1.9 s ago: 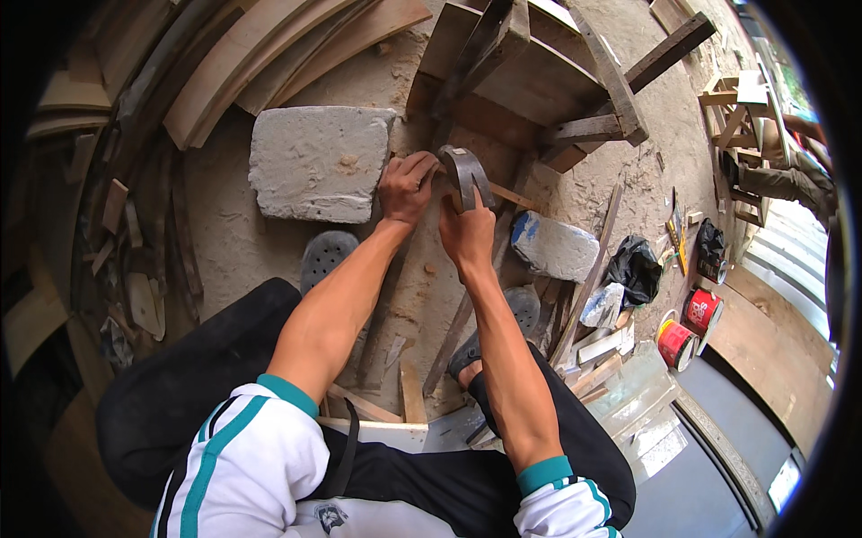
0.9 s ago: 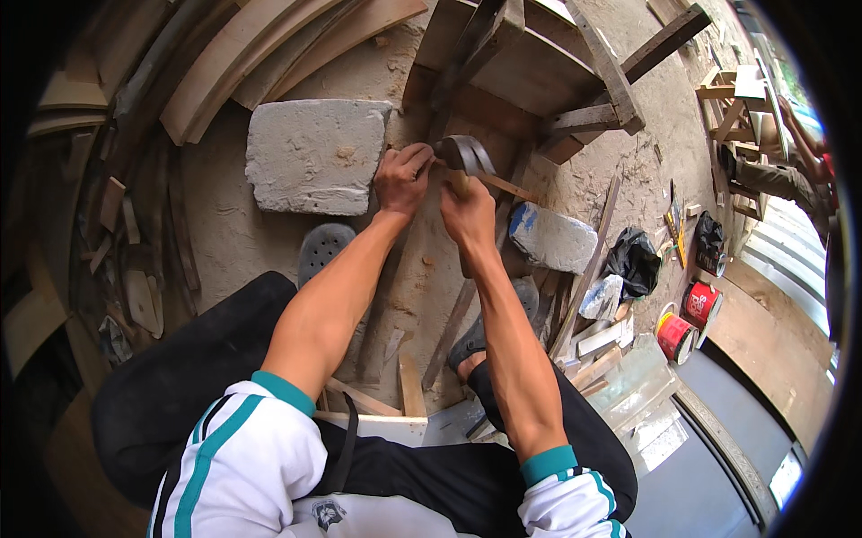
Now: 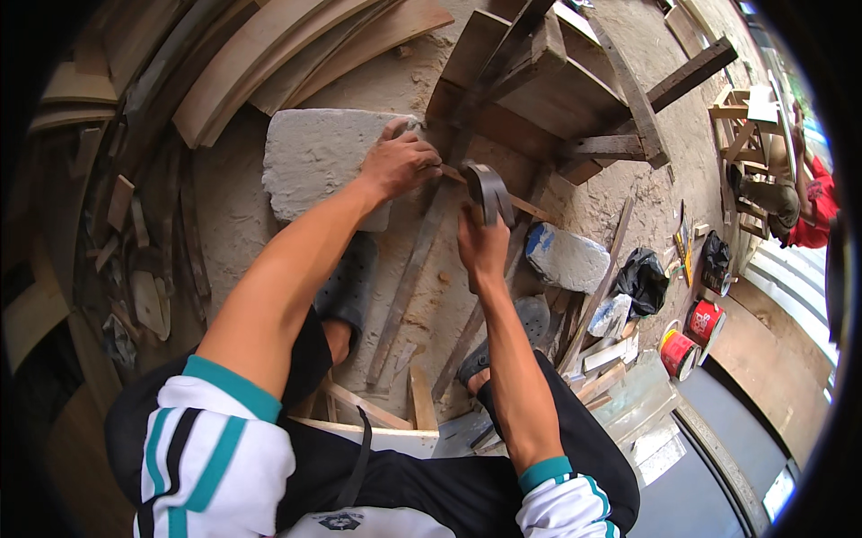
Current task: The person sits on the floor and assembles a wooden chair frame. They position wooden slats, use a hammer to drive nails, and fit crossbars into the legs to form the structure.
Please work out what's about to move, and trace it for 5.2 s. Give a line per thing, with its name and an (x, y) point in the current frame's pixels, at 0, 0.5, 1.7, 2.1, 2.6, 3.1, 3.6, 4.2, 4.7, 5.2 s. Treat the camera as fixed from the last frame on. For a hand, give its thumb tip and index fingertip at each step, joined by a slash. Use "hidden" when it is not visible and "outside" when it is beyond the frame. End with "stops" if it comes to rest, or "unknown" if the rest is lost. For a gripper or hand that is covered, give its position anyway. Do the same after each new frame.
wooden frame of two legs and a crossbar: (462, 178) (465, 177) (464, 177) (463, 176) (511, 198) (505, 195) (507, 195) (509, 196) (519, 204) (514, 199)

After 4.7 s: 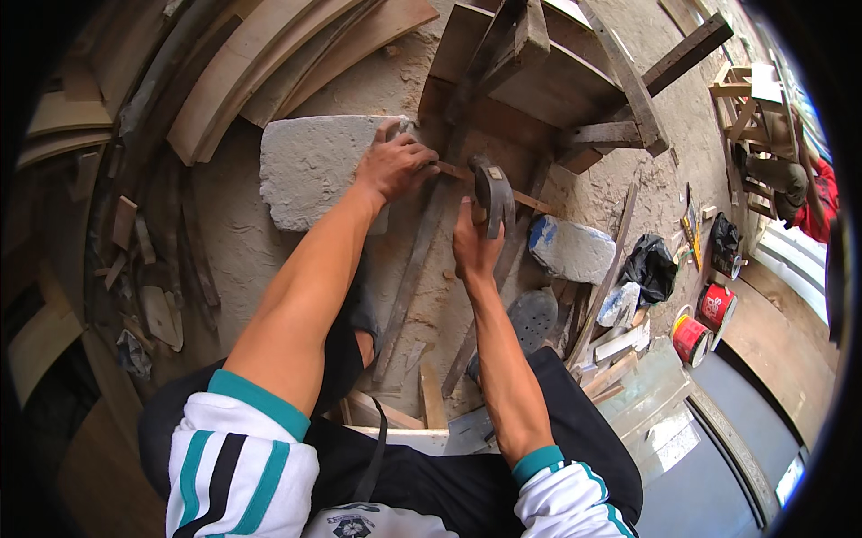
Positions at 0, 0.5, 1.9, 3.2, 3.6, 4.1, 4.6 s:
claw hammer with wooden handle: (489, 204) (481, 203) (502, 336) (513, 336) stops
wooden frame of two legs and a crossbar: (517, 198) (512, 193) (484, 173) (469, 175) (462, 157) (528, 191) (513, 294)
left hand: (433, 167)/(430, 157) (432, 167)/(428, 158) (420, 231)/(399, 210) (426, 234)/(395, 217) (419, 237)/(388, 220) (430, 296)/(410, 272) (415, 340)/(406, 311)
right hand: (461, 198)/(465, 194) (455, 198)/(460, 193) (481, 333)/(496, 327) (460, 301)/(484, 298) (455, 295)/(471, 286) (505, 293)/(525, 289) (506, 302)/(538, 303)

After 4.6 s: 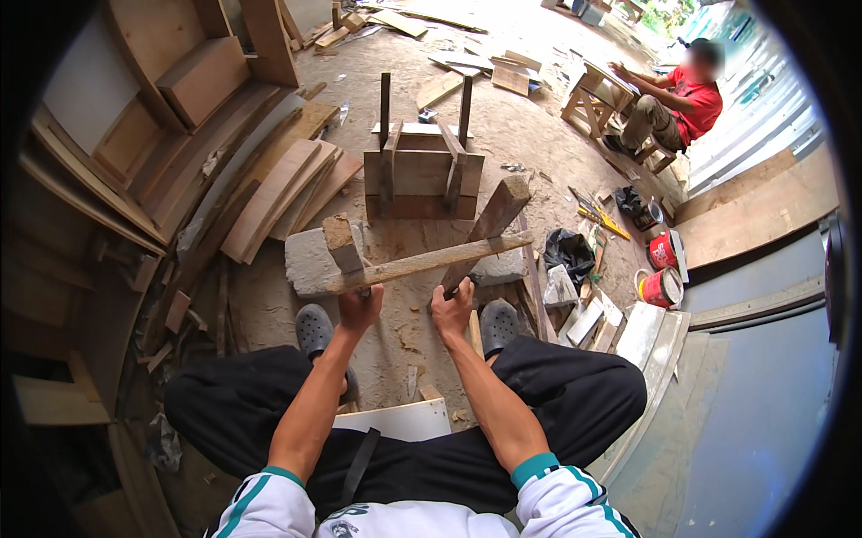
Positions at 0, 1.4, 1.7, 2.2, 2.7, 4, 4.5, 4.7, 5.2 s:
wooden frame of two legs and a crossbar: (428, 260) (396, 222) (388, 226) (385, 227) (370, 212) (421, 234) (434, 227) (435, 228) (435, 218)
left hand: (378, 283)/(369, 268) (333, 243)/(329, 221) (321, 249)/(323, 227) (321, 251)/(325, 230) (321, 260)/(323, 232) (403, 307)/(379, 266) (402, 318)/(380, 270) (344, 274)/(363, 251) (420, 194)/(416, 178)
right hand: (442, 286)/(460, 277) (435, 232)/(451, 213) (428, 232)/(443, 213) (424, 235)/(440, 213) (451, 206)/(444, 188) (414, 238)/(424, 219) (387, 315)/(424, 239) (382, 314)/(407, 281) (423, 318)/(440, 264)

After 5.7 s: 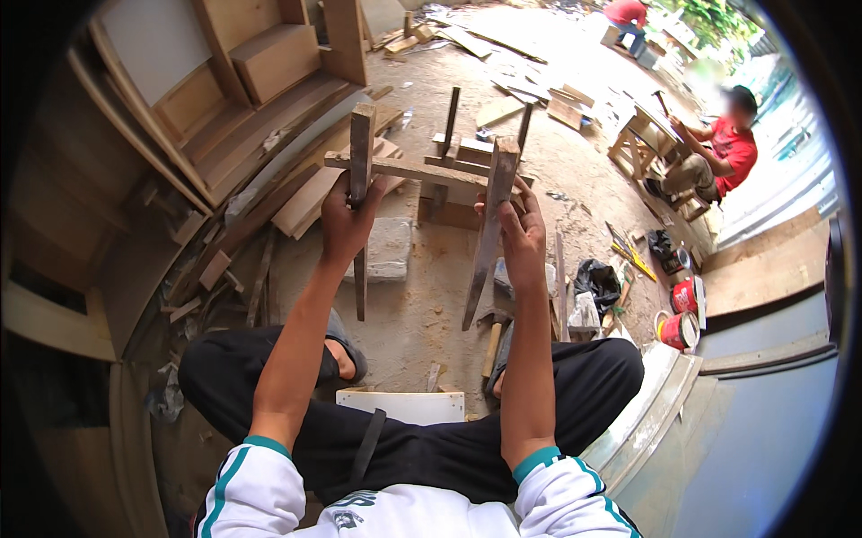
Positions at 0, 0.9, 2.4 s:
wooden frame of two legs and a crossbar: (430, 174) (389, 197) (380, 193)
left hand: (381, 182)/(371, 188) (355, 213)/(349, 212) (410, 238)/(378, 203)
right hand: (502, 204)/(507, 178) (455, 204)/(464, 183) (390, 250)/(421, 207)

